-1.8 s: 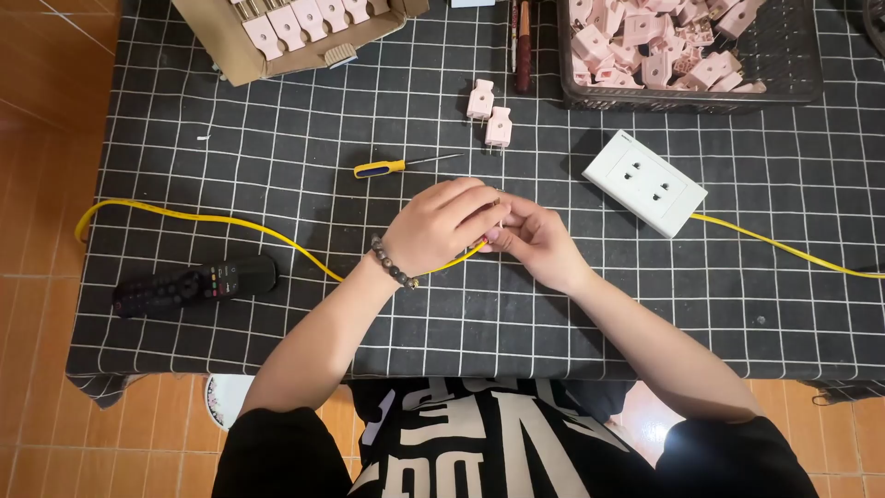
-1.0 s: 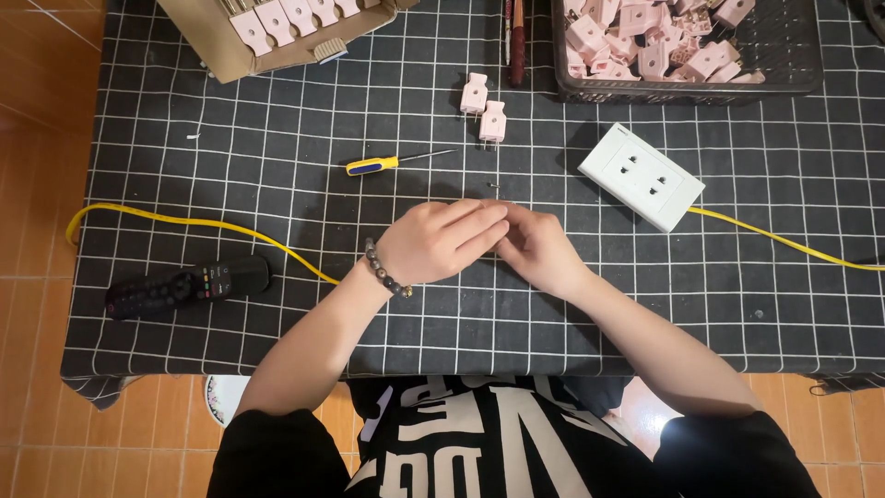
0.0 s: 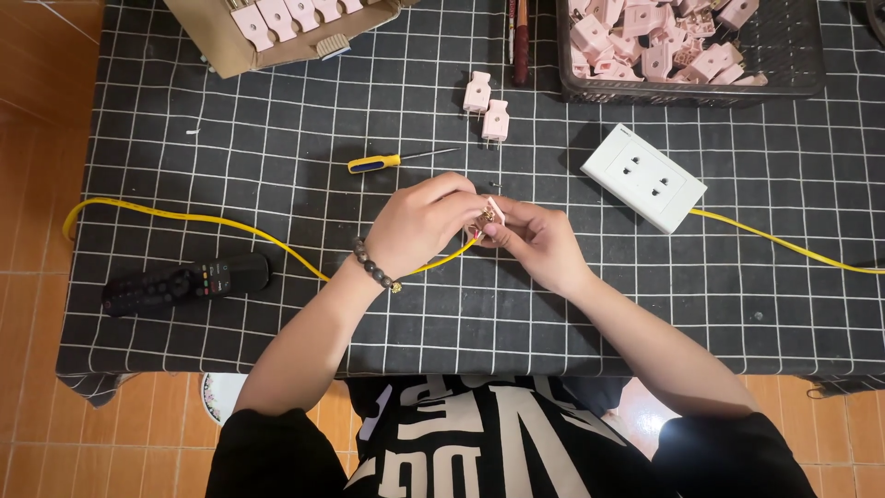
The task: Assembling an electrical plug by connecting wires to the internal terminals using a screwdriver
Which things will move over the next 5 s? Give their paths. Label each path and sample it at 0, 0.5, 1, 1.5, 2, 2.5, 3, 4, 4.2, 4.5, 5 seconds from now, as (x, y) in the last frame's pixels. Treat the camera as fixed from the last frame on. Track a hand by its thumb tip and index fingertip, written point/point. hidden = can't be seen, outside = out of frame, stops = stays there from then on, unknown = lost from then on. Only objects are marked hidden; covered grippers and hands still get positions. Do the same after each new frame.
pink plug body with prongs: (488, 220) (487, 219) (491, 220) (489, 223) (491, 220) (523, 179) (539, 177) (495, 220) (490, 226) stops
yellow plug cable: (277, 241) (277, 241) (278, 241) (276, 240) (279, 239) (298, 213) (311, 226) (292, 251) (291, 256) stops
left hand: (478, 212)/(482, 209) (475, 210)/(479, 205) (481, 214)/(483, 211) (478, 216)/(487, 212) (489, 202)/(491, 194) (492, 212)/(473, 200) (503, 228)/(488, 241) (463, 208)/(476, 210) (463, 211)/(474, 217) (465, 214)/(476, 223) (474, 215)/(481, 217)
right hand: (483, 226)/(477, 197) (487, 225)/(477, 195) (485, 225)/(478, 208) (483, 226)/(480, 214) (491, 216)/(485, 213) (536, 174)/(533, 173) (554, 171)/(546, 167) (496, 212)/(485, 205) (489, 221)/(480, 215) (488, 225)/(478, 221) (492, 230)/(482, 221)

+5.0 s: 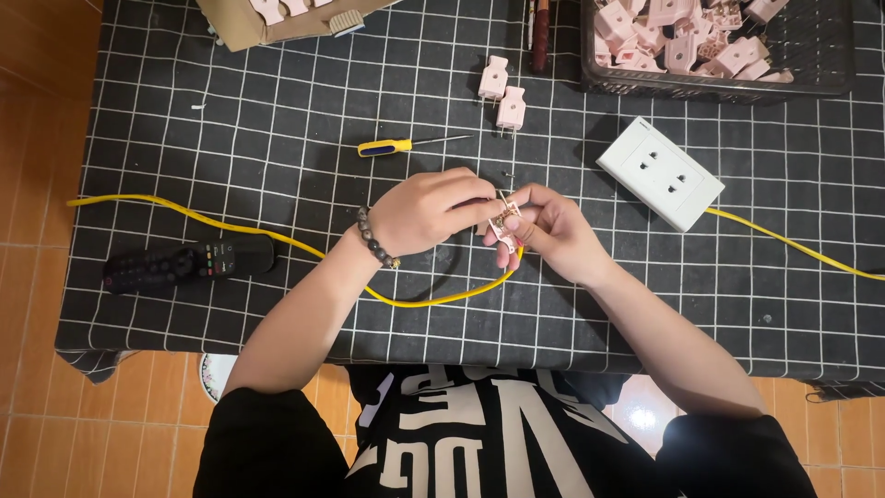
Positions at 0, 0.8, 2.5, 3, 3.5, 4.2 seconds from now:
pink plug body with prongs: (506, 221) (508, 217) (544, 185) (539, 182) stops
pink plug cover: (491, 220) (491, 220) (491, 220) (491, 220) (491, 220) (508, 189)
yellow plug cable: (299, 245) (299, 247) (311, 230) (309, 230) (304, 229) (311, 225)
left hand: (488, 206)/(495, 208) (517, 204)/(524, 193) (342, 382)/(328, 368) (363, 439)/(363, 439) (493, 294)/(502, 274) (532, 202)/(534, 143)
right hand: (505, 222)/(494, 212) (501, 224)/(489, 210) (538, 184)/(525, 183) (536, 178)/(524, 179) (539, 172)/(524, 165) (527, 175)/(517, 162)

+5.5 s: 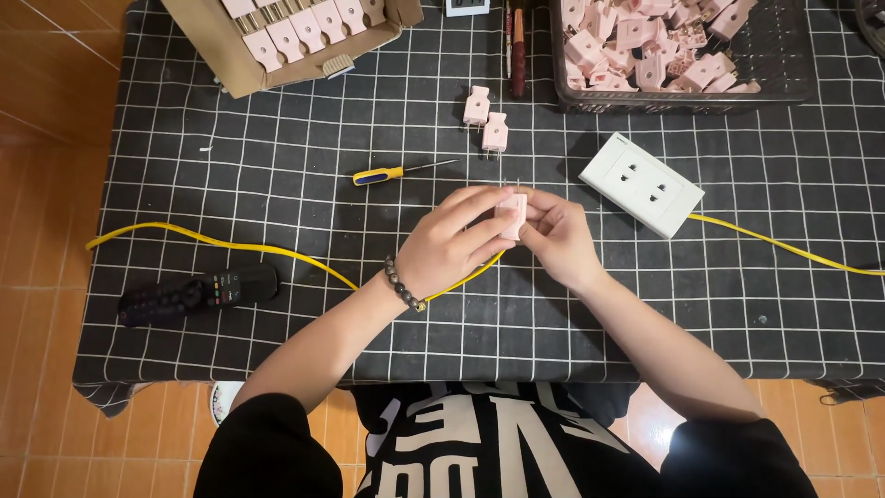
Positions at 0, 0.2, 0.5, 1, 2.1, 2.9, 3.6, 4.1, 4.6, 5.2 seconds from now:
pink plug body with prongs: (514, 217) (512, 215) (512, 209) (497, 225) (496, 217) (517, 195) (533, 183) (527, 186) (532, 183) (513, 186)
pink plug cover: (510, 216) (508, 213) (509, 208) (498, 226) (496, 220) (517, 196) (534, 184) (528, 187) (533, 184) (514, 188)
yellow plug cable: (310, 259) (310, 262) (304, 259) (298, 271) (302, 266) (309, 253) (313, 243) (317, 242) (319, 241) (307, 246)
left hand: (513, 239)/(522, 217) (507, 235)/(520, 215) (505, 234)/(519, 216) (496, 228)/(508, 191) (505, 211)/(513, 193) (485, 198)/(498, 188) (496, 208)/(502, 199) (495, 215)/(499, 207) (500, 206)/(500, 204) (508, 195)/(505, 191)
right hand: (512, 220)/(504, 186) (512, 229)/(501, 185) (508, 228)/(497, 184) (487, 240)/(477, 207) (478, 238)/(474, 231) (507, 205)/(500, 205) (528, 187)/(521, 190) (519, 192)/(514, 186) (527, 191)/(522, 179) (508, 200)/(507, 179)

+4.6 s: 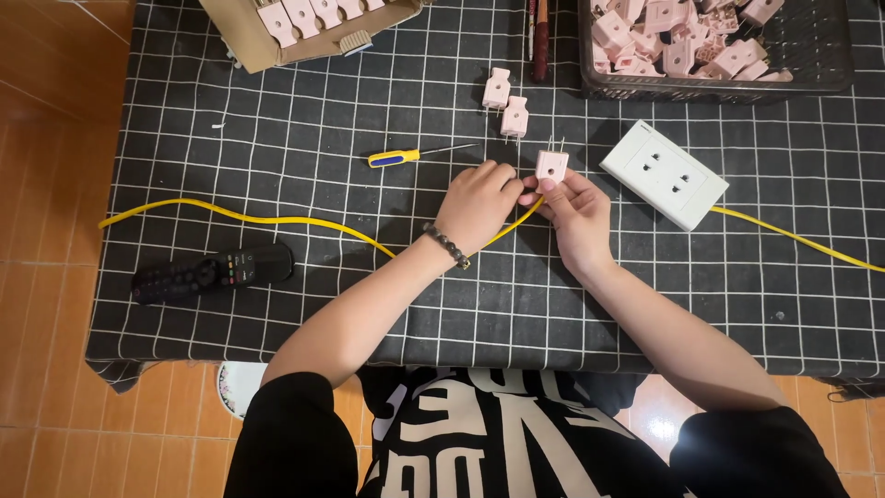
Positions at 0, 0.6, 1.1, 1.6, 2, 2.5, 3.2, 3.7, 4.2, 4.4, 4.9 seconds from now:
pink plug body with prongs: (550, 170) (532, 173) (528, 178) (533, 178) (574, 159) (559, 162) (526, 176) (547, 163) (551, 159) (548, 158) (539, 165)
pink plug cover: (550, 172) (532, 174) (528, 180) (532, 181) (574, 161) (559, 164) (526, 178) (547, 164) (551, 160) (548, 161) (536, 168)
yellow plug cable: (330, 224) (319, 228) (321, 229) (321, 229) (331, 222) (331, 227) (318, 237) (313, 231) (326, 227) stops
yellow and blue screwdriver: (407, 156) (407, 156) (407, 156) (407, 156) (407, 156) (407, 156) (407, 156) (406, 154) (480, 171) (484, 181) (493, 187)
small metal screw: hidden (530, 179) hidden hidden hidden hidden (527, 180) (549, 164) (551, 161) (548, 163) (536, 170)
left hand: (514, 194)/(514, 191) (527, 181)/(524, 178) (532, 182)/(522, 160) (523, 178)/(514, 168) (524, 205)/(537, 196) (519, 190)/(513, 170) (512, 180)/(498, 161) (408, 157)/(413, 144) (482, 178)/(483, 163) (490, 189)/(488, 175) (498, 196)/(490, 189)
right hand: (545, 179)/(539, 166) (526, 187)/(525, 166) (520, 192)/(521, 166) (528, 191)/(529, 165) (572, 170)/(562, 159) (553, 176)/(546, 167) (523, 190)/(520, 175) (542, 171)/(534, 164) (545, 168)/(542, 158) (542, 168)/(540, 159) (529, 179)/(536, 161)

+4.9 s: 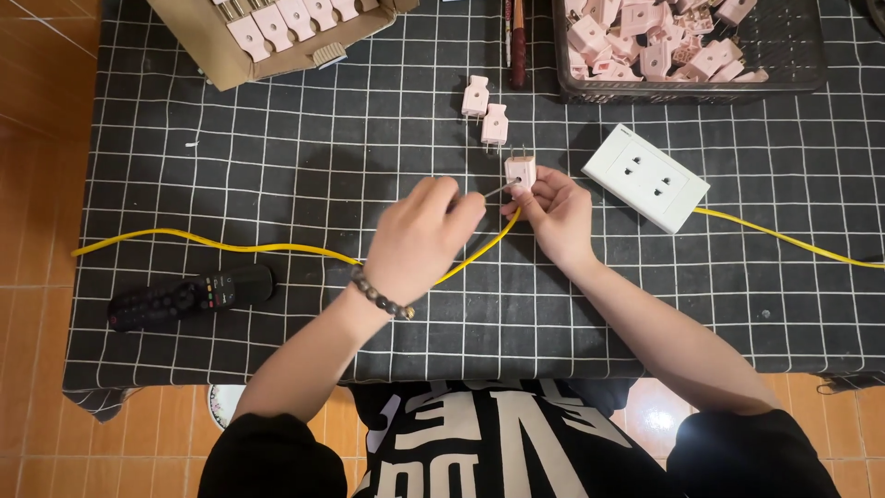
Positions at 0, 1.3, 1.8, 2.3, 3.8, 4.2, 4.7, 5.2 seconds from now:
left hand: (480, 210)/(471, 204) (472, 215)/(463, 205) (476, 218)/(468, 212) (476, 214)/(476, 208) (482, 220)/(493, 199) (482, 215)/(489, 195) (476, 219)/(494, 204) (481, 220)/(488, 196)

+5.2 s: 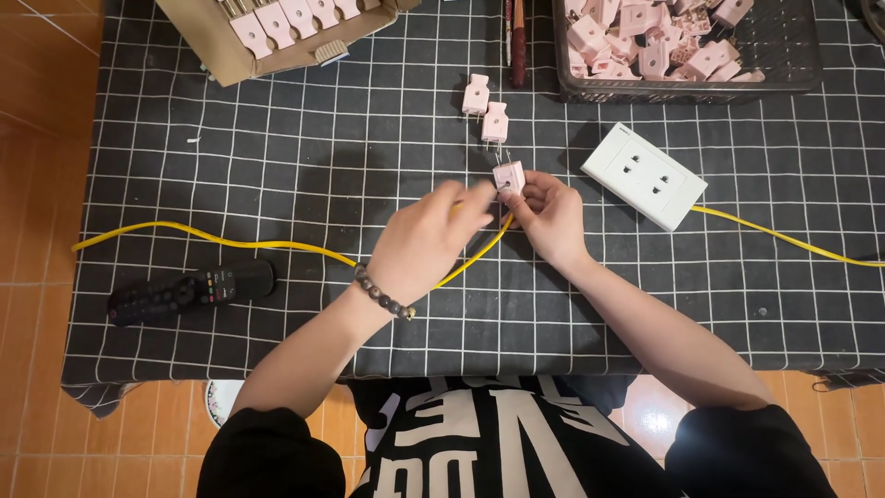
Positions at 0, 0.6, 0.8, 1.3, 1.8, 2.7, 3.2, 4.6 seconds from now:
pink plug body with prongs: (509, 180) (509, 179) (514, 174) (545, 159) (530, 183) (500, 198) (502, 206) (511, 204)
pink plug cover: (507, 181) (508, 180) (513, 176) (545, 161) (530, 183) (500, 195) (503, 209) (508, 204)
yellow plug cable: (299, 246) (300, 246) (305, 247) (318, 233) (289, 196) (269, 227) (283, 218) (292, 214)
yellow and blue screwdriver: (462, 206) (456, 206) (455, 187) (393, 152) stops
white socket box: (643, 176) (643, 176) (643, 176) (643, 176) (643, 176) (602, 165) (532, 210) (530, 208)
small metal screw: (507, 183) (508, 182) (513, 177) (545, 160) (533, 183) (503, 193) hidden hidden
left hand: (483, 216)/(491, 192) (460, 209)/(481, 184) (449, 187)/(459, 172) (488, 212)/(503, 195) (522, 230)/(513, 180) (484, 205)/(496, 178) (508, 215)/(514, 191) (496, 243)/(501, 167)
right hand: (504, 192)/(512, 175) (503, 192)/(512, 175) (508, 188)/(515, 171) (539, 166)/(539, 155) (549, 170)/(534, 177) (591, 213)/(607, 140) (515, 253)/(515, 176) (539, 247)/(545, 167)

